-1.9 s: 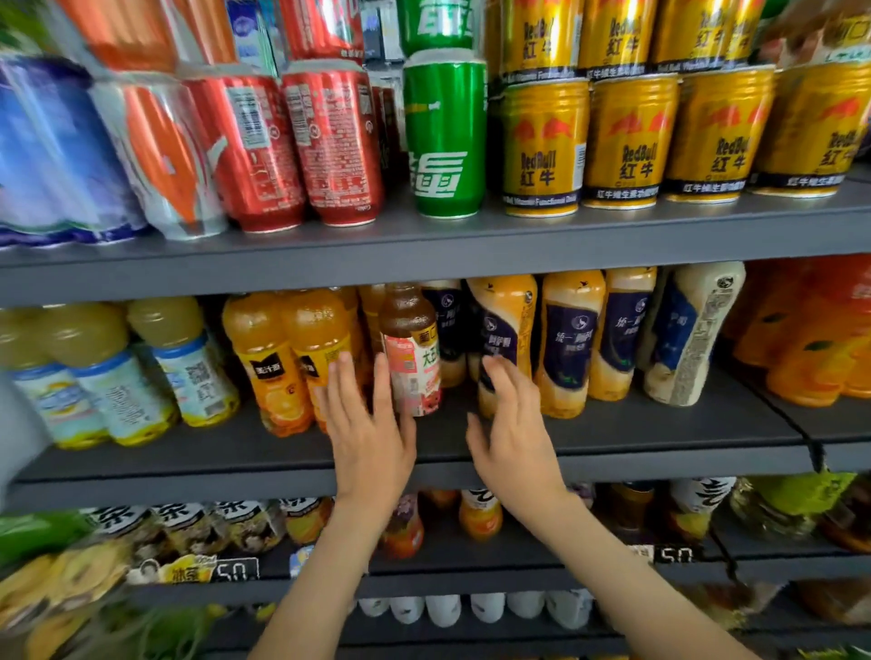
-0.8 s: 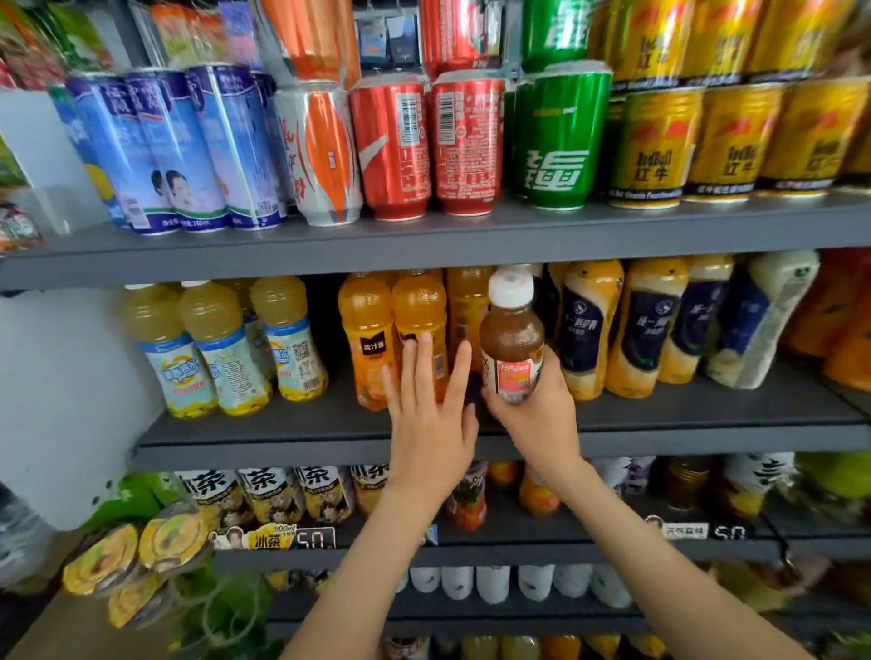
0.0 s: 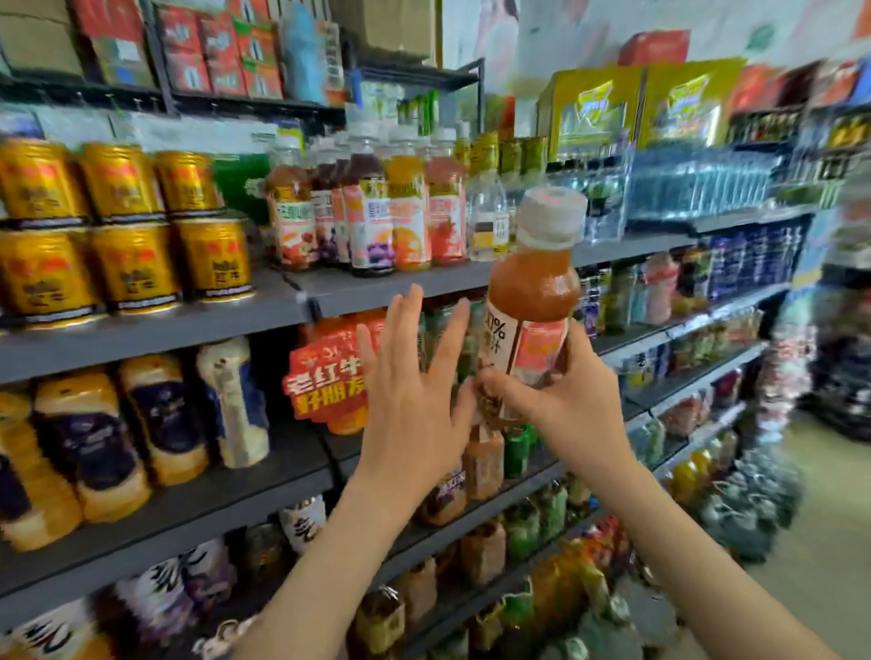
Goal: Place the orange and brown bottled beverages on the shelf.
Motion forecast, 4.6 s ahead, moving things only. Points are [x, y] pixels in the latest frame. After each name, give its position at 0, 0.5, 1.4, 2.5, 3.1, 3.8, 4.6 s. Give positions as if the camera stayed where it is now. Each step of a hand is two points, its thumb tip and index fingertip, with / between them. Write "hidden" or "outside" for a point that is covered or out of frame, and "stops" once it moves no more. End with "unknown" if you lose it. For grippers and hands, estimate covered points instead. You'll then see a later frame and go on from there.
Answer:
brown juice bottle with white cap: [531, 310] [552, 225] [299, 211] [310, 217] stops
purple-label iced tea bottle: hidden hidden hidden hidden [638, 290] [579, 303] [581, 305]
left hand: [466, 370]/[454, 297] [557, 306]/[529, 226] [250, 253]/[234, 183] [361, 261]/[352, 210] [609, 379]/[600, 336] [587, 321]/[554, 309] [593, 331]/[563, 311]
right hand: [482, 372]/[516, 312] [522, 274]/[539, 247] [277, 241]/[312, 223] [370, 259]/[367, 205] [643, 337]/[635, 306] [614, 324]/[617, 304] [601, 326]/[607, 311]

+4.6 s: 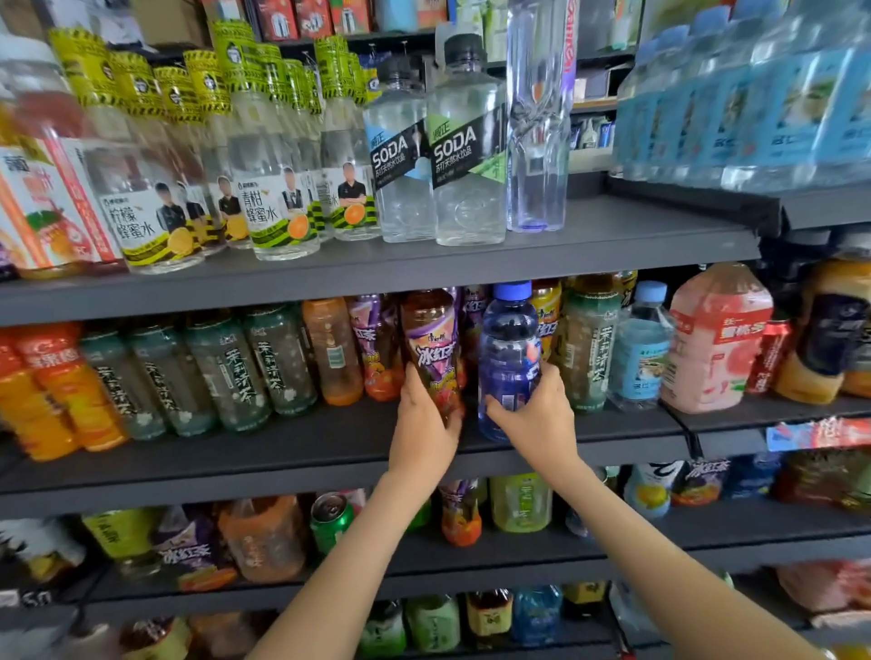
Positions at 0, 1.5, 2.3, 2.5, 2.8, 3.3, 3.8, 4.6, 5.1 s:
blue sports drink bottle: [509, 361] outside [850, 535] outside outside outside outside outside outside
left hand: [459, 405]/[408, 356] outside [787, 609]/[743, 536] outside outside outside outside outside outside
right hand: [486, 398]/[527, 369] outside [824, 590]/[862, 553] outside outside outside outside outside outside

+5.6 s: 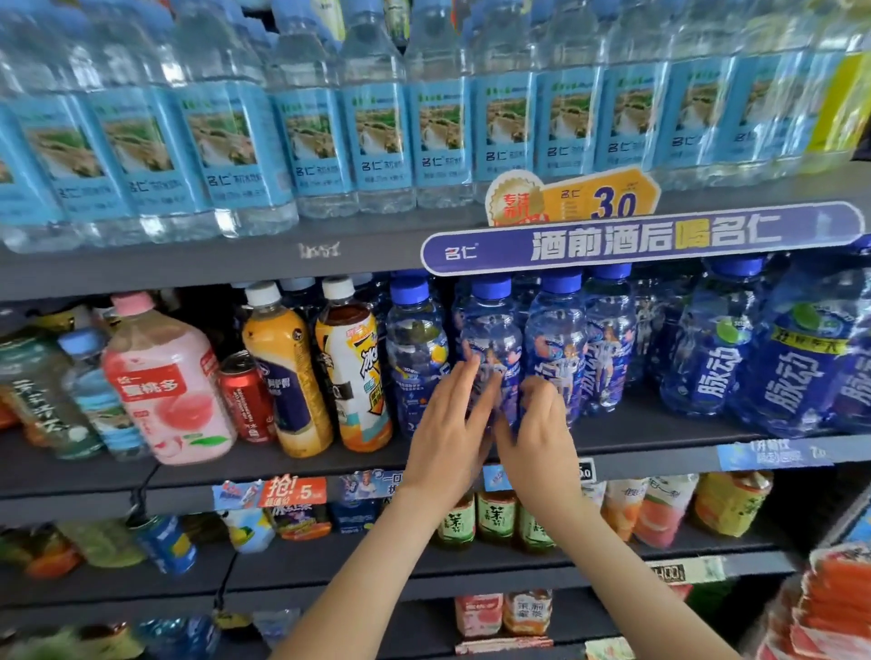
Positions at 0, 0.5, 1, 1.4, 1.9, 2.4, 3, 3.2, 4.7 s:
yellow and white iced tea bottle: [354, 367] [353, 352] [349, 395] [199, 465] [67, 441] [77, 422] [40, 420] [46, 402] hidden
green-label jasmine tea bottle: [48, 395] [48, 395] [48, 395] [48, 395] [48, 395] [45, 392] outside outside outside
left hand: [482, 435]/[490, 371] [258, 448]/[250, 397] [208, 484]/[210, 439] [97, 564]/[88, 510] [11, 491]/outside [77, 440]/[2, 379] outside outside outside
right hand: [500, 412]/[515, 386] [327, 402]/[380, 354] [306, 441]/[360, 413] [147, 519]/[183, 478] [12, 479]/[68, 435] [30, 461]/[91, 418] outside/[59, 407] [7, 436]/[66, 402] outside

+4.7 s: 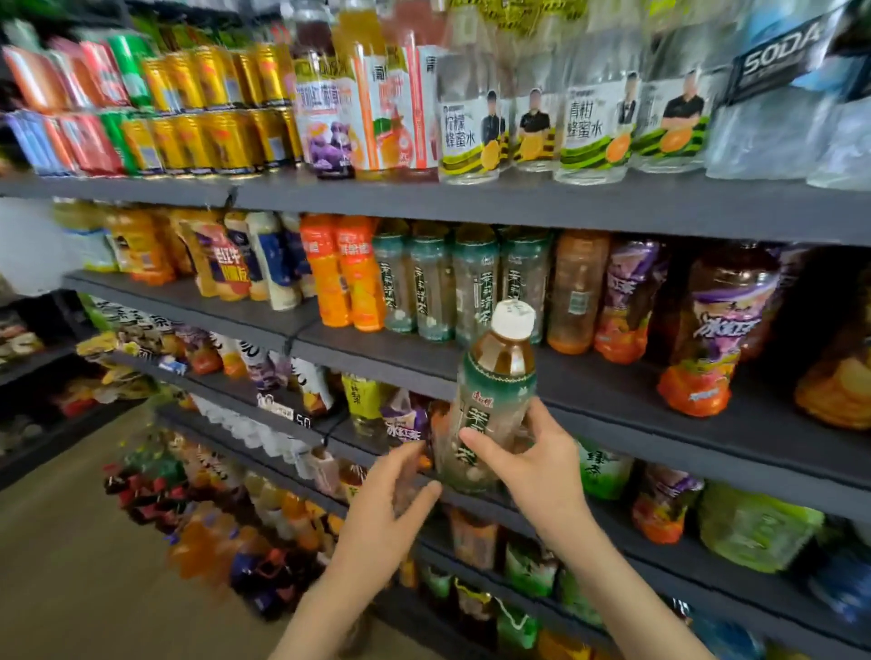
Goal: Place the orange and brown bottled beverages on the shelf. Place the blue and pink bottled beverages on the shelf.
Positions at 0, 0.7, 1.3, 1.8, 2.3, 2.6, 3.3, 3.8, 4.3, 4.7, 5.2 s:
green-label jasmine tea bottle: [489, 397] [519, 308] [526, 302] [501, 305] stops
left hand: [441, 483]/[430, 436] [399, 350]/[406, 321] [483, 347]/[488, 302] [606, 384]/[614, 341] outside outside outside unknown
right hand: [461, 433]/[485, 398] [481, 307]/[521, 289] [502, 322]/[525, 314] [632, 373]/[641, 348] outside outside outside unknown

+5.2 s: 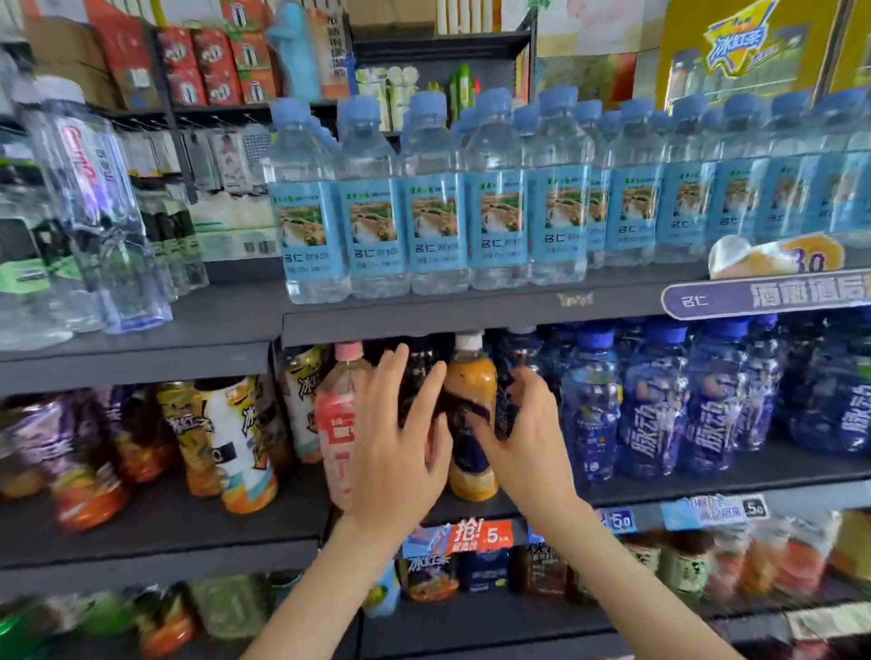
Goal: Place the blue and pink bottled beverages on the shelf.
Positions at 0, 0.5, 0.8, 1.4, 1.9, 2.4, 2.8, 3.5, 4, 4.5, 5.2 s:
orange milk tea bottle with navy label: [471, 419] [456, 444] [231, 518] outside outside outside outside outside outside hidden hidden
left hand: [438, 409]/[438, 359] [359, 525]/[372, 503] [214, 608]/[203, 566] outside outside outside outside outside outside outside [178, 528]/[179, 472]
right hand: [469, 414]/[508, 366] [425, 484]/[455, 439] [201, 594]/[232, 520] outside outside outside outside outside outside outside [211, 495]/[250, 464]

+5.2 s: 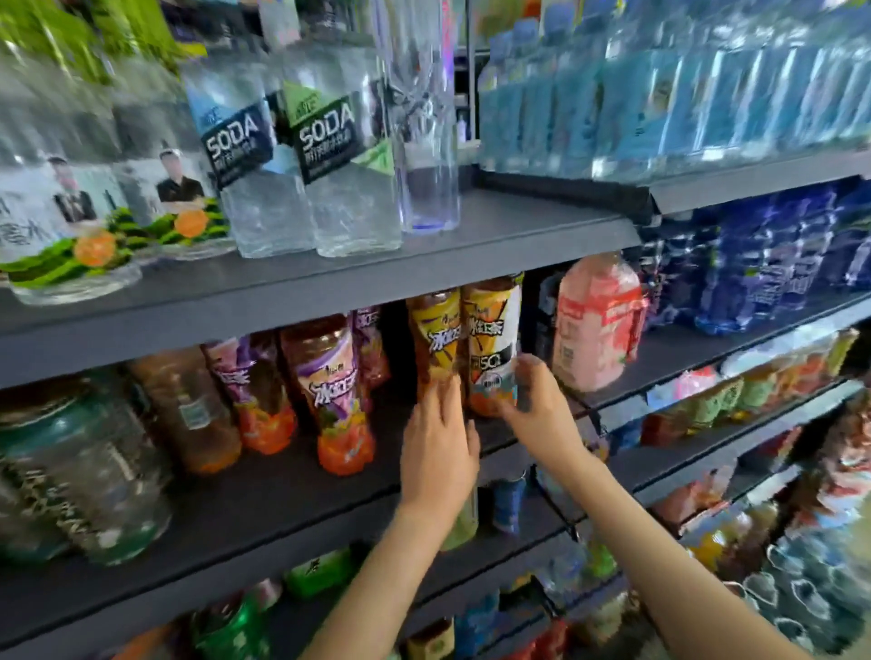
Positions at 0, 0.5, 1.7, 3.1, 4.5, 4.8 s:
yellow and white iced tea bottle: [491, 346] [494, 342] [513, 338] [505, 333] [497, 334] [496, 343]
yellow-label iced tea bottle: [437, 343] [436, 349] [401, 357] [429, 358] stops
purple-label iced tea bottle: [331, 395] [331, 395] [331, 395] [330, 385] [255, 416] [255, 416]
left hand: [469, 436]/[450, 387] [468, 405]/[430, 358] [443, 383]/[404, 374] [366, 417]/[299, 399] [381, 426]/[332, 401] [449, 383]/[393, 363]
right hand: [493, 398]/[514, 364] [484, 381]/[500, 346] [497, 373]/[519, 353] [474, 371]/[512, 333] [464, 377]/[488, 346] [478, 379]/[511, 337]

